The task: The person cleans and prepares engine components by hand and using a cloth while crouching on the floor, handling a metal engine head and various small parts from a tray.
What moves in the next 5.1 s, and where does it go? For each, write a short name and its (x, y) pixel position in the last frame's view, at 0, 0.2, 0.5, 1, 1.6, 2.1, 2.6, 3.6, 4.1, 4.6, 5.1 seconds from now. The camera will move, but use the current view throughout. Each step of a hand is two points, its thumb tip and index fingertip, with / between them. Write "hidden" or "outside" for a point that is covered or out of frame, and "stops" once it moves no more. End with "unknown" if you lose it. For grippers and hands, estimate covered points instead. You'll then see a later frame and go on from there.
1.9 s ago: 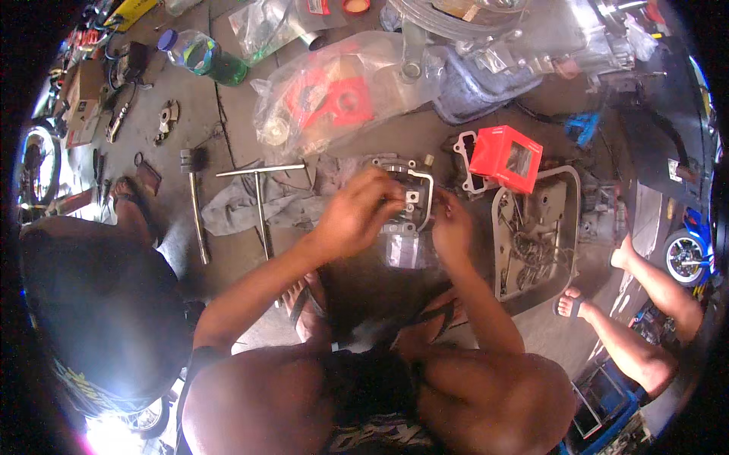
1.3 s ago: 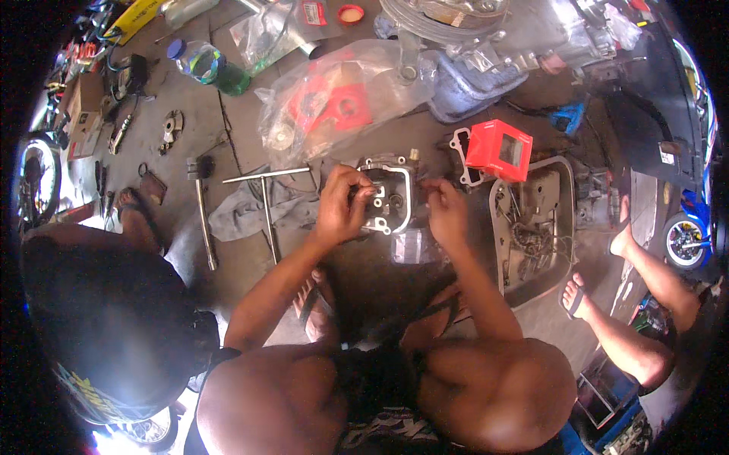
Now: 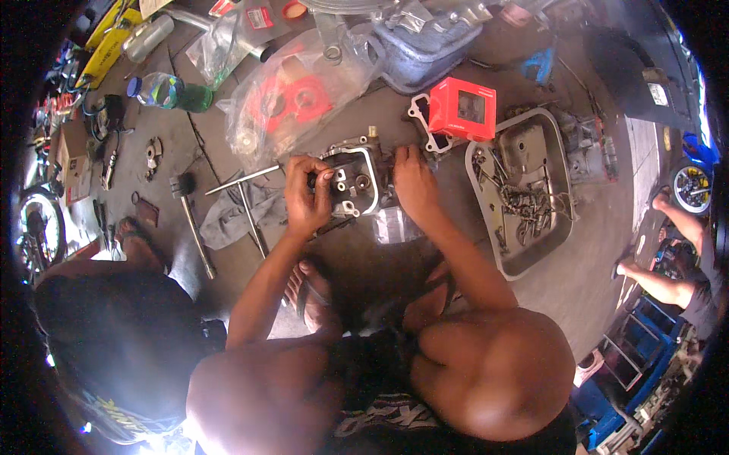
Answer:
small dark valve spring: hidden hidden hidden hidden hidden (380, 195) (388, 180) (383, 182) (383, 180) hidden hidden
left hand: (328, 170)/(322, 168) (328, 170)/(322, 168) (359, 167)/(353, 161) (359, 186)/(365, 187) (378, 209)/(386, 214) (382, 209)/(384, 183) (386, 192)/(391, 170) (385, 191)/(388, 172) (385, 191)/(383, 168) (379, 221)/(384, 205) (355, 230)/(352, 216)
right hand: (404, 165)/(402, 151) (405, 167)/(402, 153) (406, 183)/(408, 175) (420, 188)/(420, 179) (389, 227)/(388, 208) (417, 204)/(418, 191) (422, 197)/(425, 188) (407, 195)/(410, 185) (399, 189)/(402, 180) (396, 210)/(391, 203) (403, 197)/(401, 190)

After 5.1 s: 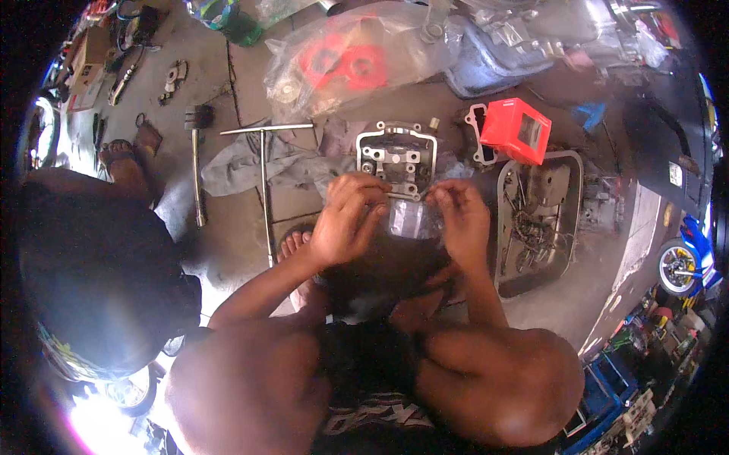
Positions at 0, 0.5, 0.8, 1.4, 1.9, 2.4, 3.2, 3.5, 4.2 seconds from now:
left hand: (382, 214)/(384, 199) (388, 208)/(411, 198) (386, 205)/(409, 194) (385, 204)/(409, 194) (383, 205)/(399, 194) (375, 204)/(380, 194) (374, 208)/(376, 199) stops
right hand: (436, 194)/(434, 187) (443, 180)/(443, 172) (443, 180)/(441, 172) (457, 179)/(449, 171) (443, 186)/(448, 180) (433, 184)/(436, 174) (432, 182)/(438, 175) (426, 185)/(434, 175) (436, 180)/(437, 169)

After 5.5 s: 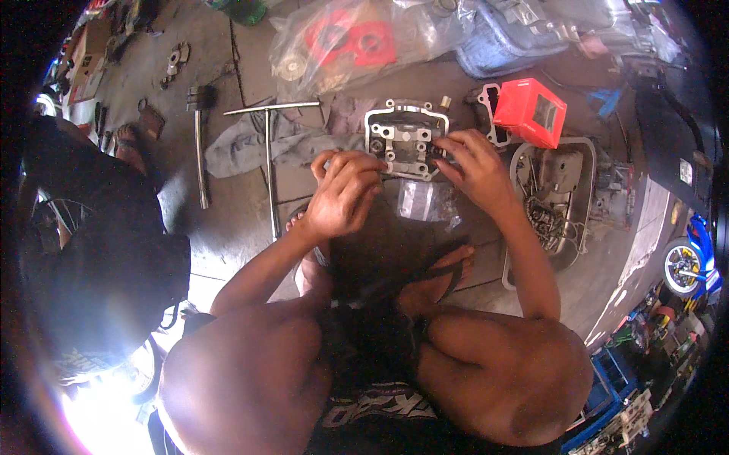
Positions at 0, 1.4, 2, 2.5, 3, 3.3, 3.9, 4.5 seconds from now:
left hand: (372, 188)/(376, 180) (387, 215)/(388, 212) (378, 209)/(377, 205) stops
right hand: (440, 164)/(440, 141) (420, 226)/(416, 205) (454, 175)/(447, 160) (455, 169)/(451, 157) (459, 164)/(450, 149) (444, 146)/(449, 132) (446, 124)/(451, 122) (443, 122)/(446, 123)

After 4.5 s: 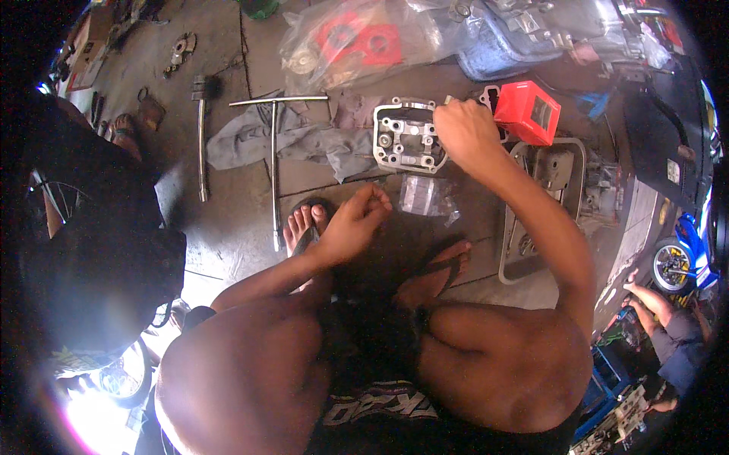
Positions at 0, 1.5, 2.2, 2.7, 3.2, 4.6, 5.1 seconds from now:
small dark valve spring: hidden (390, 200) (455, 154) (436, 147) stops
left hand: (387, 206)/(384, 203) (383, 171)/(384, 173) (358, 165)/(360, 166) (357, 168)/(360, 170) (362, 170)/(363, 169) (377, 172)/(373, 170) (383, 173)/(380, 169)
right hand: (445, 120)/(448, 122) (405, 211)/(406, 192) (463, 168)/(470, 146) (439, 157)/(441, 136) (439, 157)/(444, 137) (448, 145)/(451, 122) (445, 142)/(446, 124)

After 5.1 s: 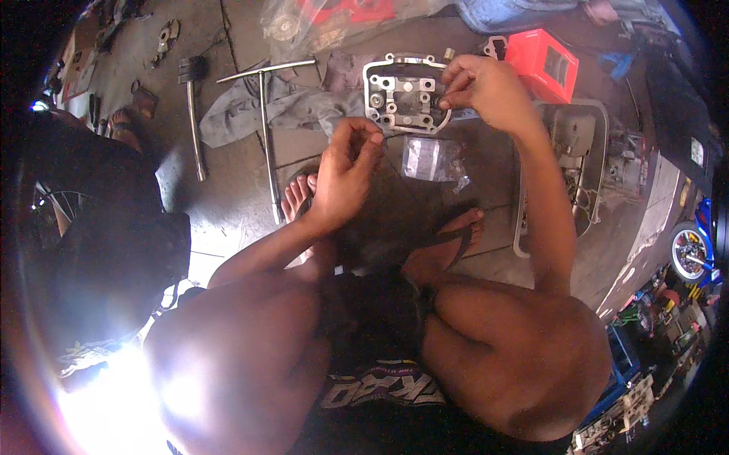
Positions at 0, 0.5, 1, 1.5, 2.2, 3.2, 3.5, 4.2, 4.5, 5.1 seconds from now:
left hand: (377, 137)/(374, 133) (407, 149)/(408, 146) (408, 145)/(417, 156) (409, 150)/(414, 157) (404, 161)/(417, 158) (400, 159)/(410, 156) (400, 160)/(410, 156) (398, 159)/(407, 157) (396, 160)/(404, 156) (412, 133)/(415, 78)
right hand: (448, 101)/(448, 81) (436, 163)/(437, 148) (426, 161)/(429, 144) (427, 164)/(427, 153) (454, 117)/(449, 103) (454, 112)/(452, 100) (453, 107)/(454, 98) (454, 115)/(452, 101) (458, 120)/(449, 103) (450, 114)/(449, 93)

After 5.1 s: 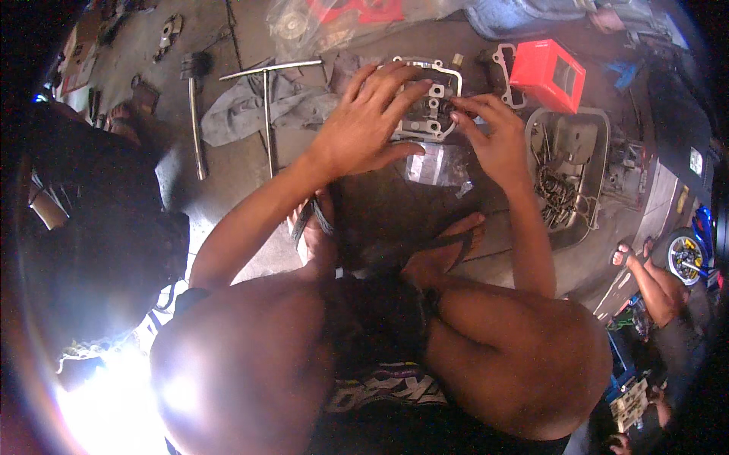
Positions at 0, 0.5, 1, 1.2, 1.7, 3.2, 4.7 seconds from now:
metal engine cylinder head: (419, 99) (420, 97) (417, 96) (406, 93) (408, 92) (343, 82) (320, 107)
grey cloth rag: (277, 108) (277, 108) (277, 108) (277, 108) (277, 108) (277, 108) (547, 163)
left hand: (418, 138)/(424, 82) (427, 142)/(448, 88) (418, 145)/(429, 90) (412, 142)/(416, 96) (414, 138)/(413, 91) (346, 142)/(313, 84) (319, 181)/(285, 116)
right hand: (456, 119)/(456, 98) (452, 115)/(458, 112) (446, 126)/(449, 109) (438, 123)/(440, 104) (453, 112)/(455, 100) (425, 111)/(425, 95) (596, 216)/(592, 175)

